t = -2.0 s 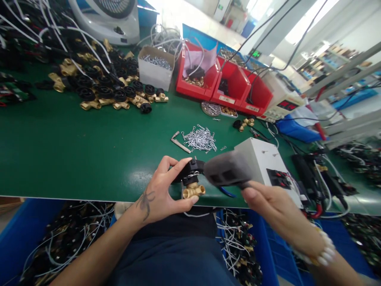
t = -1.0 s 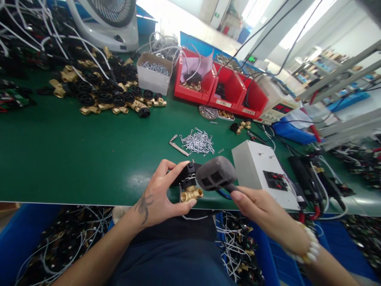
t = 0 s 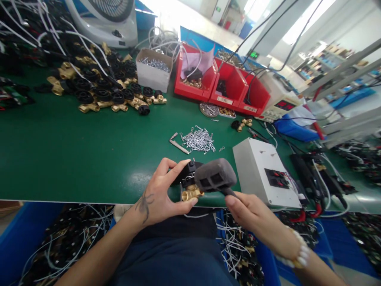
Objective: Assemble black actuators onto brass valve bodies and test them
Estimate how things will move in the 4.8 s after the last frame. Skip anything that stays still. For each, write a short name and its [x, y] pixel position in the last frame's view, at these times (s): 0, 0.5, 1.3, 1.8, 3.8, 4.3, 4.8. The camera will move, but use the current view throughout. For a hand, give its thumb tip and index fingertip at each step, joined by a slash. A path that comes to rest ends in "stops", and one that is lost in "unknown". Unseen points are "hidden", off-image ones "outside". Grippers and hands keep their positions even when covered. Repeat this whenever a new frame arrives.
black rubber mallet: [218, 180] [241, 152] [229, 163] [286, 166] [224, 181] [324, 151] [217, 184]
right hand: [244, 188]/[252, 212] [216, 182]/[221, 188] [222, 178]/[223, 178] [284, 180]/[264, 204] [251, 183]/[261, 212] [305, 163]/[278, 202] [241, 188]/[254, 219]

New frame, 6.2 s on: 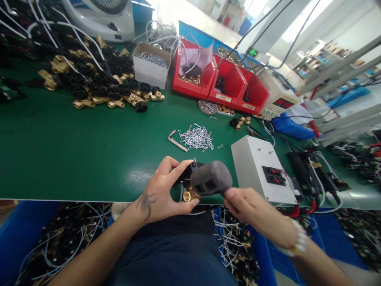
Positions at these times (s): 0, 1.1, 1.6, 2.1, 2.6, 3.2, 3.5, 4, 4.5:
black actuator with brass valve body: [188, 183] [193, 181] [196, 183] [196, 183] [195, 179] [200, 180] stops
blue-handled cutting pliers: [218, 181] [218, 181] [219, 177] [220, 174] [220, 172] [244, 183] [227, 188] [308, 176] [222, 188]
left hand: [192, 197]/[193, 162] [195, 198]/[192, 164] [197, 199]/[193, 179] [196, 197]/[193, 182] [197, 194]/[194, 163] [202, 195]/[199, 163] stops

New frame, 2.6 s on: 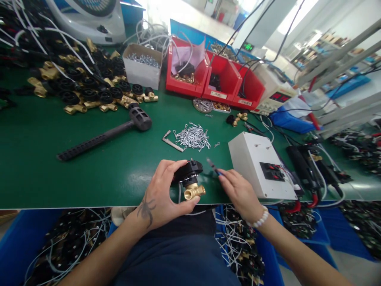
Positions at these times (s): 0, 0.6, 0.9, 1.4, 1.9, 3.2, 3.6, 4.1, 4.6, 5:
blue-handled cutting pliers: [217, 170] [240, 181] [222, 186] [304, 170] [217, 186] [299, 170] [286, 174] [214, 185] [271, 177] [272, 181]
right hand: [221, 174]/[213, 169] [237, 181]/[230, 174] [234, 185]/[224, 179] [250, 174]/[249, 166] [237, 181]/[230, 176] [247, 172]/[246, 166] [245, 175]/[241, 170] [232, 181]/[223, 178] [245, 174]/[241, 169] [244, 175]/[239, 169]

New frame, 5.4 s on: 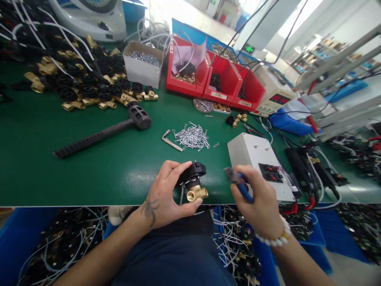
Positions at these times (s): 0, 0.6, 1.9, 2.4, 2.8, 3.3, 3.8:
blue-handled cutting pliers: [239, 182] [212, 168] [217, 188] [250, 181] [271, 181] [211, 192] [240, 186]
left hand: [195, 195]/[192, 163] [194, 198]/[189, 183] [196, 194]/[185, 184] [195, 196]/[185, 185] [195, 196]/[185, 187] stops
right hand: [230, 180]/[221, 176] [199, 184]/[194, 163] [231, 183]/[224, 178] [239, 181]/[231, 176] [240, 180]/[234, 174] [229, 187]/[219, 186] [237, 183]/[229, 180]

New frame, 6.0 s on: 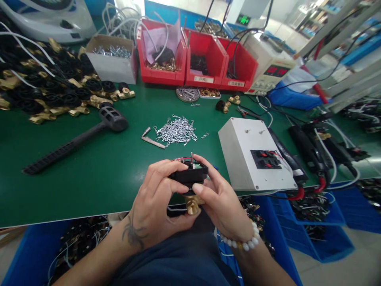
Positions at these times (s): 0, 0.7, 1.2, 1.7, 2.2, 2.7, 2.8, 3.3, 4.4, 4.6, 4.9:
black actuator with brass valve body: [190, 183] [181, 182] [182, 189] [182, 187] [184, 189] [186, 190] [186, 190] [182, 180] [176, 176] [179, 178] [178, 179]
left hand: [190, 198]/[189, 191] [173, 165]/[182, 161] [171, 173]/[182, 163] [166, 167]/[186, 162] [200, 201]/[183, 169] [202, 207]/[184, 169] [202, 209]/[185, 170] [167, 165]/[182, 160] [158, 160]/[173, 158] [159, 164]/[178, 161] [159, 164]/[179, 163]
right hand: [191, 185]/[192, 156] [243, 130]/[245, 118] [244, 125]/[245, 126] [247, 123]/[244, 125] [251, 119]/[247, 129] [252, 117]/[247, 129] [252, 118]/[247, 129] [253, 118]/[248, 129] [255, 111]/[249, 130] [256, 112]/[250, 130] [252, 112]/[247, 128]

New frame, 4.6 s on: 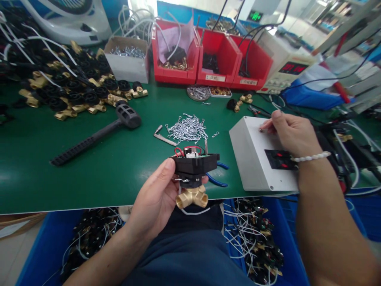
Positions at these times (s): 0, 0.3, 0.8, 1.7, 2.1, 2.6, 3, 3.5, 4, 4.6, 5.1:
black actuator with brass valve body: [193, 174] [192, 175] [193, 175] [190, 174] [189, 175] [190, 175] [169, 179] [154, 188] [160, 191] stops
left hand: [174, 160]/[192, 158] [174, 160]/[193, 160] [176, 161]/[197, 163] [173, 161]/[197, 163] [174, 160]/[197, 165] [173, 160]/[197, 163] [172, 160]/[192, 165] [166, 171]/[185, 176] [164, 175]/[189, 177] [159, 172]/[187, 177] [164, 173]/[190, 176]
right hand: [273, 110]/[263, 129] [268, 111]/[260, 127] [264, 114]/[261, 128] [256, 118]/[261, 127] [257, 121]/[261, 127] [256, 120]/[261, 127] [255, 125]/[260, 127] [257, 127]/[259, 125] [260, 125]/[261, 123] stops

